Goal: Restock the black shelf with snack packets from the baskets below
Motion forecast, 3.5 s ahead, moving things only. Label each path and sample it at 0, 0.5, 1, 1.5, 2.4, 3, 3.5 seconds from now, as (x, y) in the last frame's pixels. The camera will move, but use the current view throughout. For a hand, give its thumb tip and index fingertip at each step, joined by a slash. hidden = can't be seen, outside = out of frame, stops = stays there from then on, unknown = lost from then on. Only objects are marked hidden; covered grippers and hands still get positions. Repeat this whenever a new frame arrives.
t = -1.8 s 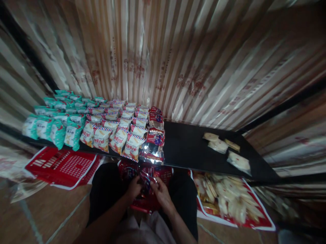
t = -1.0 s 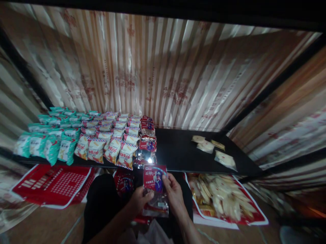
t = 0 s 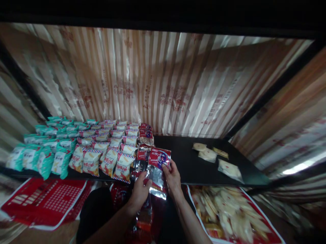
red and silver foil snack packet: (157, 171) (153, 153) (147, 144) (146, 141) (146, 137) (145, 145) (145, 145)
left hand: (151, 180)/(148, 172) (147, 163)/(145, 154) (148, 162)/(148, 153) (148, 162)/(147, 153) (149, 165)/(148, 155) (152, 169)/(154, 160) (154, 212)/(160, 217)
right hand: (163, 164)/(167, 158) (157, 150)/(163, 143) (153, 144)/(154, 138) (151, 144)/(151, 138) (142, 142)/(144, 137) (152, 145)/(152, 141) (162, 191)/(159, 182)

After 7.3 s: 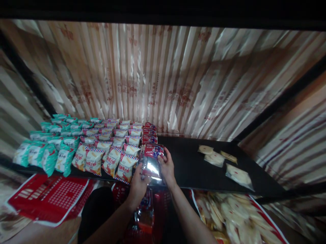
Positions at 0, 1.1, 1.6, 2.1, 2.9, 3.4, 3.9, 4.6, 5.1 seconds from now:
red and silver foil snack packet: (152, 163) (148, 158) (148, 158) (147, 158) (148, 152) stops
red and silver foil snack packet: hidden hidden hidden hidden hidden (129, 202) (130, 202) (140, 207) (148, 217)
right hand: (159, 156)/(164, 149) (149, 153)/(148, 147) (143, 155)/(146, 147) (152, 155)/(153, 149) (139, 211)/(136, 208) (131, 194)/(130, 191) (128, 195)/(127, 196) (145, 205)/(146, 211) (154, 216)/(155, 218)

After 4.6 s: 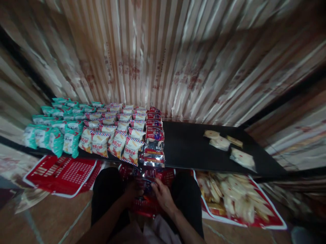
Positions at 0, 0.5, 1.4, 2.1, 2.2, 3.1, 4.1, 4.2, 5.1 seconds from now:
red and silver foil snack packet: (147, 186) (155, 195) (181, 181) (170, 134) (168, 128) (156, 114) (154, 113) stops
left hand: (146, 192)/(145, 187) (153, 201)/(153, 201) (175, 193)/(175, 184) (165, 145)/(162, 134) (165, 136)/(163, 128) (157, 121)/(157, 122) (157, 122)/(156, 122) (157, 121)/(156, 121) (160, 121)/(159, 122)
right hand: (152, 184)/(152, 189) (162, 194)/(163, 195) (186, 182)/(187, 180) (173, 137)/(176, 131) (171, 128)/(174, 123) (160, 115)/(159, 113) (156, 114)/(156, 111) stops

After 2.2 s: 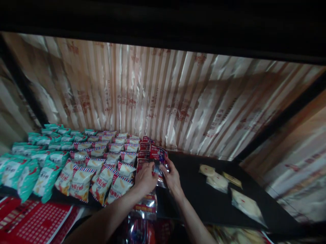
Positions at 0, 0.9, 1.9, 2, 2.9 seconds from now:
red and silver foil snack packet: (158, 165) (148, 146) (145, 144) stops
left hand: (155, 174)/(153, 163) (148, 153)/(148, 154) (148, 154)/(148, 154) (148, 153)/(147, 153) (150, 154)/(150, 154)
right hand: (162, 165)/(165, 157) (152, 146)/(151, 143) (148, 145)/(148, 141) stops

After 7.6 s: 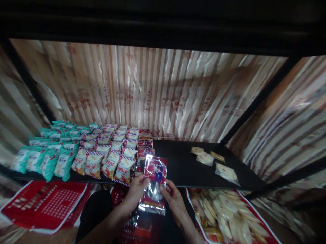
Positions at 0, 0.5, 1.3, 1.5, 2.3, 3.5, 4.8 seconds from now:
red and silver foil snack packet: (154, 183) (156, 161) (148, 138) (147, 138) (147, 136) stops
left hand: (151, 179)/(151, 180) (151, 162)/(150, 155) (150, 143)/(149, 141) (149, 142)/(148, 140) (148, 136)/(149, 134) (150, 136)/(150, 133) unknown
right hand: (161, 187)/(160, 184) (161, 162)/(161, 160) (153, 140)/(154, 137) (152, 138)/(152, 137) (151, 138)/(150, 136) (148, 131)/(145, 131) (148, 133)/(147, 129)

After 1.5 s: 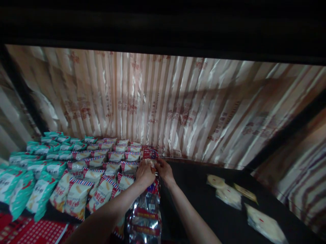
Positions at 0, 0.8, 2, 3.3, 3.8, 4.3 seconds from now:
left hand: (151, 169)/(150, 164) (151, 159)/(153, 155) (154, 159)/(153, 154) unknown
right hand: (156, 163)/(156, 160) (154, 162)/(154, 158) (151, 151)/(148, 150) (151, 153)/(150, 147) (156, 153)/(155, 149) (160, 166)/(157, 162)

